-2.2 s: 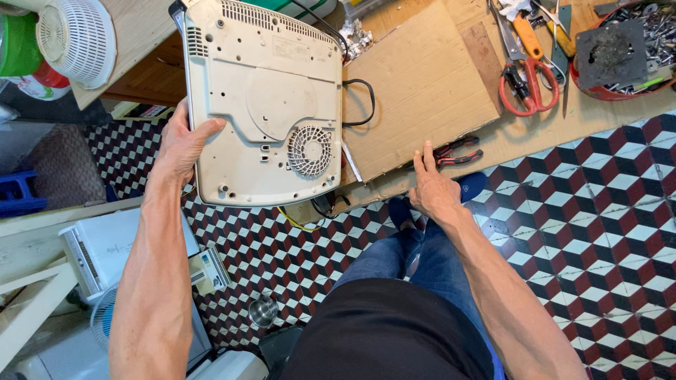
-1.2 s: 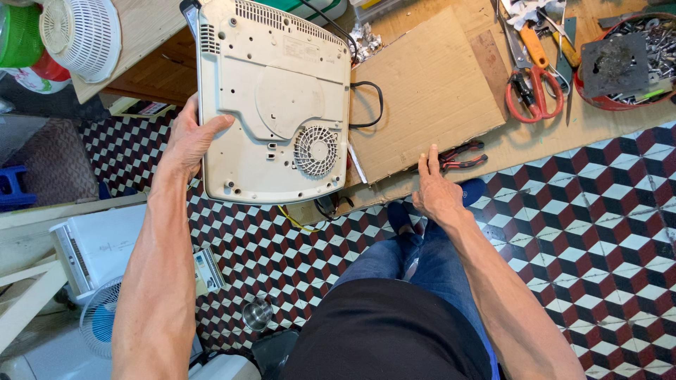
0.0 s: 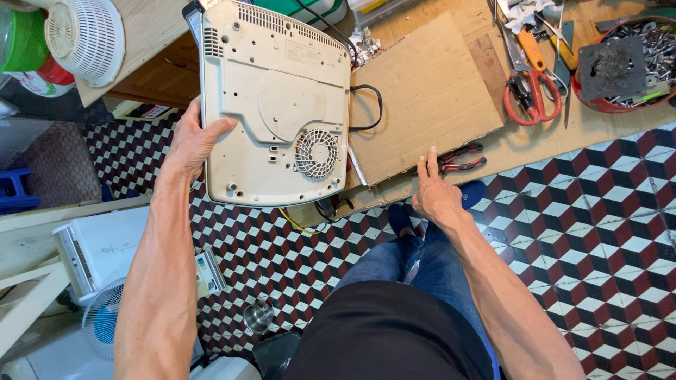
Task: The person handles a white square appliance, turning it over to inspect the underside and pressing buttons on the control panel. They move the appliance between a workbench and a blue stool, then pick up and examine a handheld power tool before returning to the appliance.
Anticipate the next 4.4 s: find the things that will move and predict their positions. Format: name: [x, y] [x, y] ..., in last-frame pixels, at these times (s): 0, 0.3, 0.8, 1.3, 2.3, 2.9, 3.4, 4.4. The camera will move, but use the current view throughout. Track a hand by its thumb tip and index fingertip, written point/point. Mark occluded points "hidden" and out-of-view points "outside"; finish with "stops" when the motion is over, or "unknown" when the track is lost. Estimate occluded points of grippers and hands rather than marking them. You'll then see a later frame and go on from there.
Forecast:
white square induction cooktop: [275, 103] [275, 103] [294, 103] [382, 112] [422, 121] stops
left hand: [232, 123]/[215, 93] [233, 124]/[217, 94] [272, 124]/[253, 81] [371, 151]/[358, 130] [402, 178]/[399, 145] [358, 194]/[357, 153] stops
right hand: [417, 198]/[423, 157] [418, 198]/[424, 157] [360, 162]/[370, 136] [396, 144]/[407, 140] [496, 144]/[488, 149] [450, 220]/[477, 195] [431, 241]/[434, 217] [430, 239]/[431, 219]

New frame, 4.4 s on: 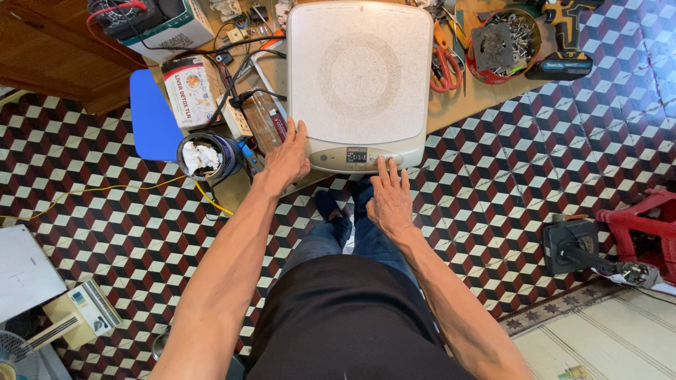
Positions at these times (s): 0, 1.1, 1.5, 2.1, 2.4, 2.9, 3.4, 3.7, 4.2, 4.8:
right hand: [376, 200]/[375, 181] [377, 198]/[376, 181] [364, 204]/[362, 186] [353, 209]/[350, 196] [358, 208]/[351, 191] stops

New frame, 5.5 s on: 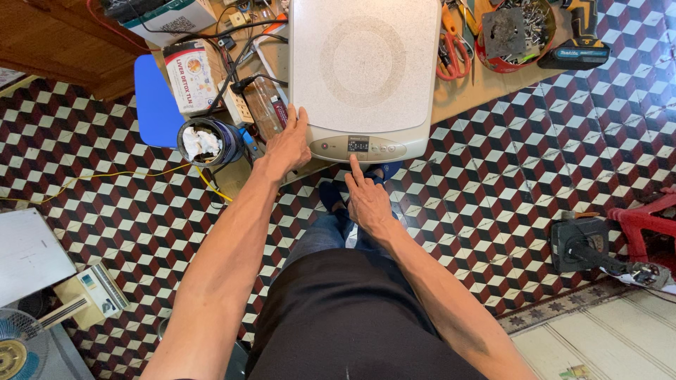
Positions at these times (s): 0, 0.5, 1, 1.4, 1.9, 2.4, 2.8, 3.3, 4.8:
right hand: [358, 200]/[352, 177] [370, 196]/[366, 173] [379, 193]/[379, 165] [379, 192]/[379, 167] stops

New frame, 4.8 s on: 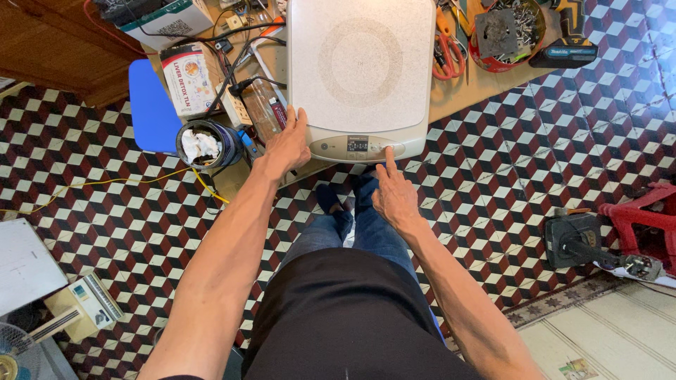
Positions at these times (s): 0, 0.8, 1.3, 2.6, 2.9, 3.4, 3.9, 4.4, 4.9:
right hand: [380, 193]/[380, 169] [375, 194]/[376, 169] [382, 190]/[385, 164] [395, 177]/[410, 143] stops

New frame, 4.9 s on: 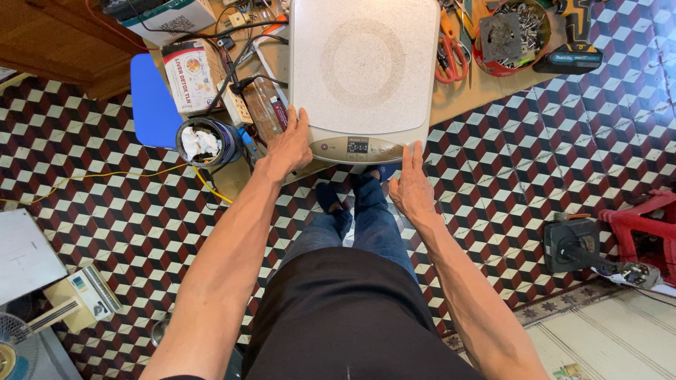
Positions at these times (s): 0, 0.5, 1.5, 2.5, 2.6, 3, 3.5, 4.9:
white square induction cooktop: [362, 78] [362, 78] [362, 78] [358, 76] [355, 73] [308, 44] [232, 35] [242, 22]
left hand: [303, 151]/[300, 109] [302, 150]/[300, 109] [301, 148]/[300, 108] [298, 151]/[292, 111] [296, 149]/[290, 112] [289, 111]/[279, 107] [210, 56]/[183, 23] [220, 68]/[186, 34]
right hand: [394, 180]/[410, 146] [395, 180]/[411, 145] [394, 180]/[410, 146] [411, 132]/[416, 137] [403, 130]/[413, 134] [302, 124]/[334, 115] [283, 166]/[295, 137] [285, 81]/[289, 79]

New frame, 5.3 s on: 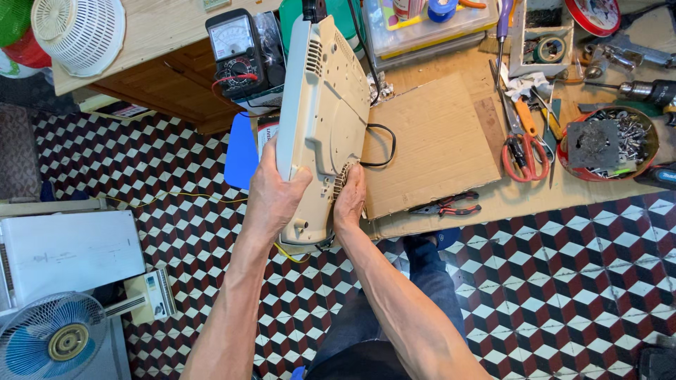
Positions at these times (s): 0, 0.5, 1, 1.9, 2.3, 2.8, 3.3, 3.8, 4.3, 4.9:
white square induction cooktop: [324, 132] [323, 135] [324, 140] [328, 125] [332, 120] [335, 119] [338, 124] [334, 123] stops
left hand: [305, 169]/[286, 133] [309, 167]/[285, 129] [313, 170]/[290, 133] [320, 170]/[291, 135] [323, 172]/[295, 139] [326, 172]/[296, 136] [328, 175]/[298, 141] [330, 171]/[297, 142] [327, 168]/[297, 137] [326, 167]/[297, 137]
right hand: [357, 167]/[347, 162] [363, 171]/[347, 166] [353, 167]/[346, 165] [346, 31]/[334, 57] [343, 35]/[338, 62] [355, 44]/[339, 66] [361, 65]/[345, 81] [353, 31]/[340, 59] [347, 15]/[342, 48] [348, 19]/[344, 50]

